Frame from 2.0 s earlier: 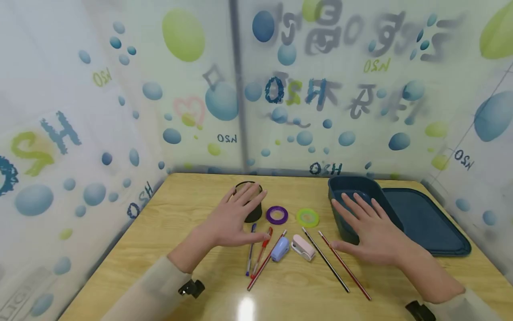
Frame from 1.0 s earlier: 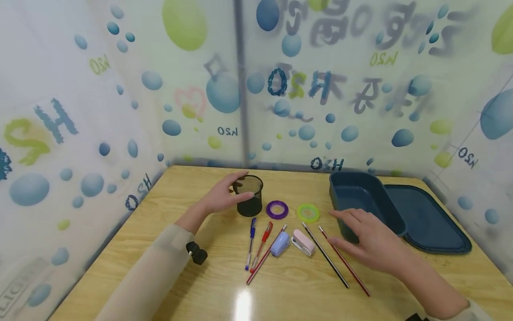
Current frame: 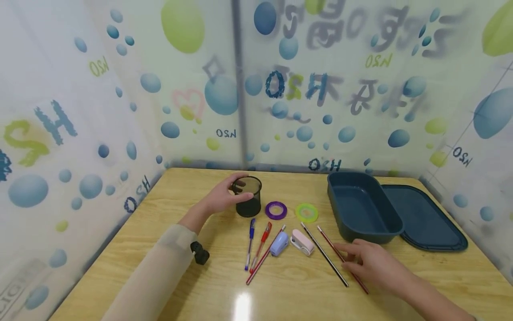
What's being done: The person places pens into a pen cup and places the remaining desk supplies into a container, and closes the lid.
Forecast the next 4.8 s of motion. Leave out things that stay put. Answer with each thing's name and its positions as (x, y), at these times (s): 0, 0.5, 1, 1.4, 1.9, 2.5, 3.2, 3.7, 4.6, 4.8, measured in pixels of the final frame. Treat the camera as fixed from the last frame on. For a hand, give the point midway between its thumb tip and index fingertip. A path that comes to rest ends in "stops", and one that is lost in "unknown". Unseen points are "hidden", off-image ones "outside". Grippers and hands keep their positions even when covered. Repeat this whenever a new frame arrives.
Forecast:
red pencil with eraser: (342, 259) (351, 259) (354, 261) (355, 262) (344, 249) (326, 223) (296, 180) (278, 160) (262, 180) (258, 184)
right hand: (332, 256) (341, 254) (344, 260) (344, 259) (334, 247) (317, 221) (293, 179) (273, 161) (262, 175) (262, 176)

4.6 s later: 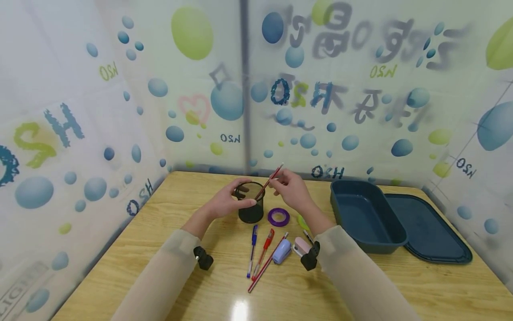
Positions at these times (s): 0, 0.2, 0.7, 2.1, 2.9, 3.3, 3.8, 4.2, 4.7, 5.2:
black pencil with eraser: (328, 264) (328, 264) (328, 264) (328, 264) (329, 265) (333, 268) (342, 269) (343, 269) (339, 270) (342, 273)
right hand: (266, 181) (266, 182) (276, 185) (320, 258) (328, 274) (332, 278) (343, 280) (333, 268) (324, 260) (327, 264)

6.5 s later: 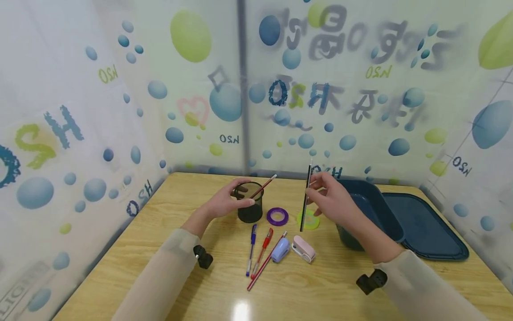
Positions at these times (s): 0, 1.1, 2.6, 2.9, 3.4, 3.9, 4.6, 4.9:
black pencil with eraser: (306, 195) (266, 183) (260, 192) stops
right hand: (303, 187) (270, 177) (291, 200) (287, 208) (283, 230) (281, 235) stops

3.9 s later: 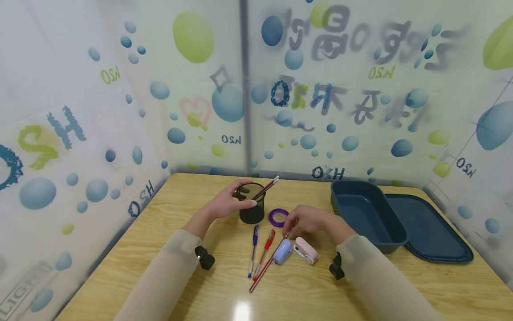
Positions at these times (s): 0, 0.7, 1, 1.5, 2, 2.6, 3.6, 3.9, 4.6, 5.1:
red pencil with eraser: (269, 261) (270, 262) (270, 261) (270, 257) (272, 251) (276, 247) (283, 187) (281, 177) (263, 191) (263, 191)
right hand: (283, 236) (282, 236) (282, 237) (283, 233) (283, 224) (287, 219) (304, 171) (300, 163) (286, 171) (292, 179)

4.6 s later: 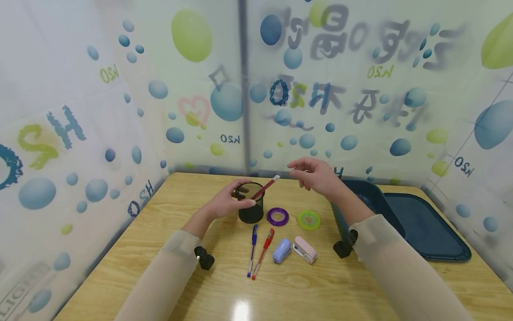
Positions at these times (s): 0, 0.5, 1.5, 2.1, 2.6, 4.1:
red capped pen: (263, 254) (263, 254) (263, 254) (262, 253) (265, 253) (276, 234)
right hand: (285, 171) (291, 178) (272, 224) (266, 233) (271, 238) (284, 221)

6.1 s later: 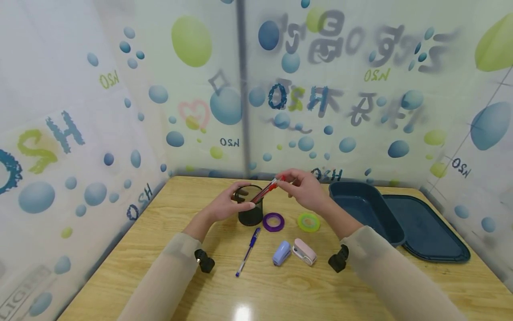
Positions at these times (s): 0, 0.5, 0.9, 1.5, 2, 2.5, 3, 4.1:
red capped pen: (267, 190) (257, 198) stops
right hand: (272, 181) (274, 187) (277, 193) (258, 226) (257, 231) (254, 240) (254, 248) (258, 236)

